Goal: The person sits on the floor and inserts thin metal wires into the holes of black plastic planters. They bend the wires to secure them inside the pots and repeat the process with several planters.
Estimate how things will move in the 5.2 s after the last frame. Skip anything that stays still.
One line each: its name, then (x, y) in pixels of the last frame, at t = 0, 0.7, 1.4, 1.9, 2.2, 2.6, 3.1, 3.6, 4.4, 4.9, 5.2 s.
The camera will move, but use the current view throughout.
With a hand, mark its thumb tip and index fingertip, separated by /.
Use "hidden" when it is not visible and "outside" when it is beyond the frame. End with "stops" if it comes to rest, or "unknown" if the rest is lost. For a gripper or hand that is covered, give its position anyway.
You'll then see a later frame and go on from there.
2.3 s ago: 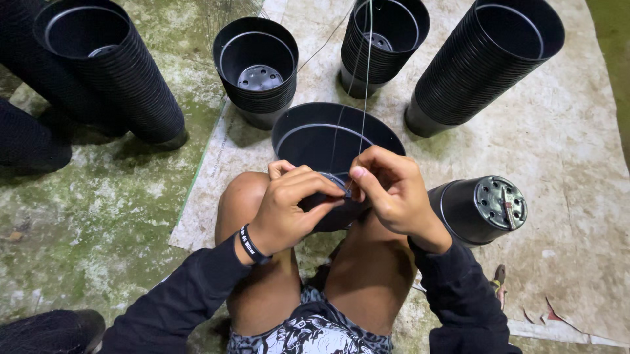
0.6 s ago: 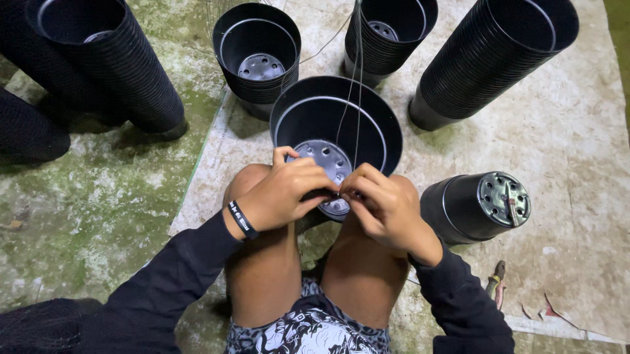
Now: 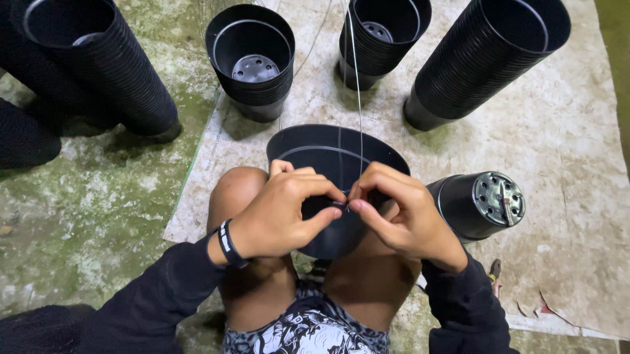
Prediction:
black plastic planter: (339, 182) (337, 178) (336, 170) (338, 171) (337, 171) (338, 168) (342, 166) (342, 163) (328, 158) (325, 159) (348, 162)
thin metal wire hanger: (357, 88) (362, 84) (352, 81) (349, 83) (325, 88) (319, 94) (285, 75) (299, 65) (357, 56) (362, 56) (366, 65)
left hand: (338, 216)/(339, 205) (343, 219)/(338, 211) (342, 219)/(335, 214) (342, 210)/(335, 208) (344, 212)/(335, 207) (345, 209)/(338, 211) (349, 204)/(344, 207) (340, 208)/(341, 200) (340, 217)/(346, 212) (347, 208)/(343, 203) (355, 200)/(354, 200)
right hand: (355, 205)/(359, 197) (356, 208)/(362, 209) (359, 213)/(362, 212) (352, 220)/(355, 211) (348, 225)/(353, 220) (350, 230)/(352, 223) (371, 220)/(362, 210) (364, 199)/(363, 198) (377, 124)/(365, 141) (375, 116)/(355, 117) (369, 219)/(374, 197)

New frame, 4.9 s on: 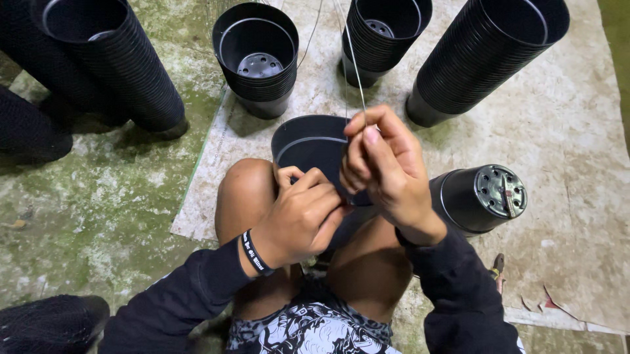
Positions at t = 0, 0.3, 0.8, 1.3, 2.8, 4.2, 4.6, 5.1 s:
black plastic planter: (325, 167) (346, 170) (362, 169) (344, 154) (355, 130) (354, 128) (351, 124) (376, 69)
thin metal wire hanger: (358, 77) (363, 82) (424, 43) (366, 10) (422, 25) (411, 20) (407, 31) (421, 15)
left hand: (345, 213)/(342, 208) (353, 205)/(351, 205) (286, 128)/(284, 79) (322, 154)/(305, 137) (371, 169)/(367, 165) (353, 184)/(366, 178) (355, 179)/(353, 171) (356, 124)/(350, 117)
right hand: (370, 130)/(352, 131) (366, 223)/(370, 203) (440, 180)/(446, 171) (452, 111)/(458, 91) (387, 141)/(388, 142) (387, 201)/(381, 163) (390, 198)/(398, 185) (375, 148)/(381, 139)

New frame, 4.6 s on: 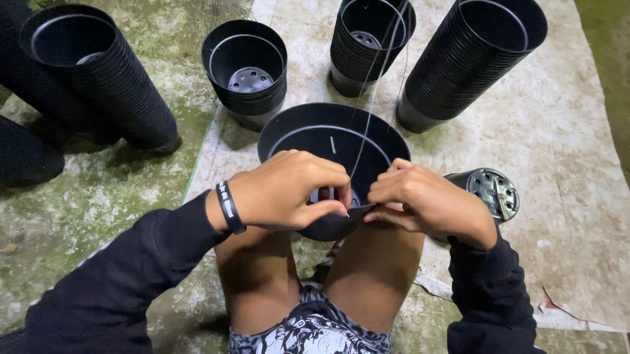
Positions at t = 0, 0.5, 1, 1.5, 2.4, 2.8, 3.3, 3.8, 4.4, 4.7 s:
black plastic planter: (334, 163) (365, 123) (405, 96) (412, 99) (394, 115) (336, 168) (309, 220) (301, 225) (271, 210) (255, 132)
thin metal wire hanger: (376, 88) (390, 70) (414, 52) (407, 46) (371, 59) (283, 102) (271, 143) (282, 142) (263, 128) (236, 83)
left hand: (338, 213)/(337, 205) (339, 160)/(334, 155) (339, 119)/(336, 120) (345, 123)/(345, 110) (334, 123)/(338, 131) (293, 126)/(295, 122) (301, 154)/(307, 151) (281, 117)/(292, 124) (264, 97)/(273, 102) (211, 90)/(192, 80)
right hand: (371, 226)/(377, 214) (358, 179)/(362, 171) (362, 144)/(364, 149) (367, 148)/(368, 153) (349, 152)/(352, 150) (384, 214)/(375, 187) (343, 246)/(340, 239) (326, 249)/(321, 239) (305, 226)/(288, 218) (299, 149)/(288, 145)

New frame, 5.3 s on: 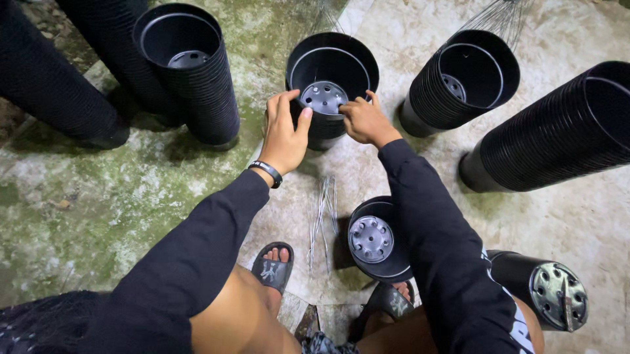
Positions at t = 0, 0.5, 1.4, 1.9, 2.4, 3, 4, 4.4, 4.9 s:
black plastic planter: (332, 79) (321, 92) (327, 91) stops
thin metal wire hanger: hidden hidden (318, 219) (311, 195) (327, 193) (328, 185) (349, 205) (358, 197) (415, 179)
left hand: (307, 113)/(295, 95) (324, 165)/(321, 157) (320, 231)/(316, 232) (319, 205)/(320, 206) (327, 181)/(326, 179) (353, 188)/(359, 191) (302, 162)/(308, 165) (303, 156)/(309, 157) (359, 171)/(362, 176)
right hand: (343, 117)/(337, 110) (323, 132)/(323, 110) (397, 215)/(395, 199) (367, 227)/(364, 216) (364, 219)/(368, 213) (367, 221)/(371, 216) (398, 242)/(403, 238) (417, 235)/(416, 224) (461, 202)/(474, 171)

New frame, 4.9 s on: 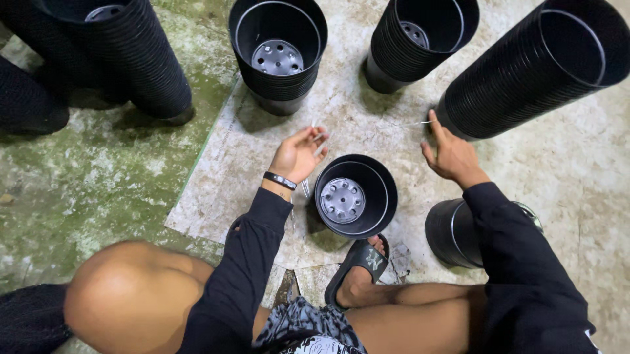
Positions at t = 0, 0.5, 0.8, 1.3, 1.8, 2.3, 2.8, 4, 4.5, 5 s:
thin metal wire hanger: (372, 125) (434, 132) (431, 122) (449, 141) (450, 135) (392, 115) (443, 117) (374, 147) (320, 94) (318, 88)
left hand: (310, 122)/(314, 127) (375, 176)/(377, 185) (366, 158)/(369, 163) (377, 151)/(378, 167) (359, 132)/(364, 144) (311, 67)/(325, 78) (425, 79)/(425, 95) (334, 118)/(344, 115) (294, 22)/(299, 20) (266, 1)/(275, 2)
right hand: (423, 144)/(432, 110) (501, 61)/(480, 53) (518, 56)/(502, 50) (547, 101)/(528, 96) (521, 125)/(498, 117) (468, 161)/(465, 137) (443, 158)/(443, 132) (401, 176)/(410, 191) (352, 171)/(364, 195) (372, 151)/(370, 165)

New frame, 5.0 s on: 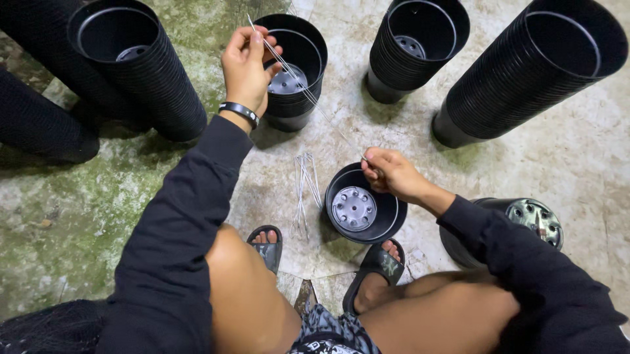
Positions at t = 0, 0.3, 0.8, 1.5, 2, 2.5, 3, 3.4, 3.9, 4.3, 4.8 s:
thin metal wire hanger: (313, 98) (314, 102) (315, 102) (367, 157) (372, 147) (378, 138) (387, 163) (387, 166) stops
left hand: (260, 27)/(268, 28) (270, 46)/(277, 42) (285, 56)/(290, 64) (358, 114)/(359, 115) (354, 109)/(352, 111) (354, 106)/(356, 113) (369, 126)/(371, 128) (370, 136)/(370, 139) (369, 122)/(371, 119) stops
right hand: (369, 153)/(368, 166) (369, 155)/(371, 166) (372, 159)/(374, 163) (365, 148)/(359, 139) (371, 139)/(370, 152) (376, 138)/(375, 137) (380, 131)/(374, 141) (380, 141)/(375, 148) (374, 130)/(370, 134) (374, 129)/(367, 138) (372, 128)/(367, 142)

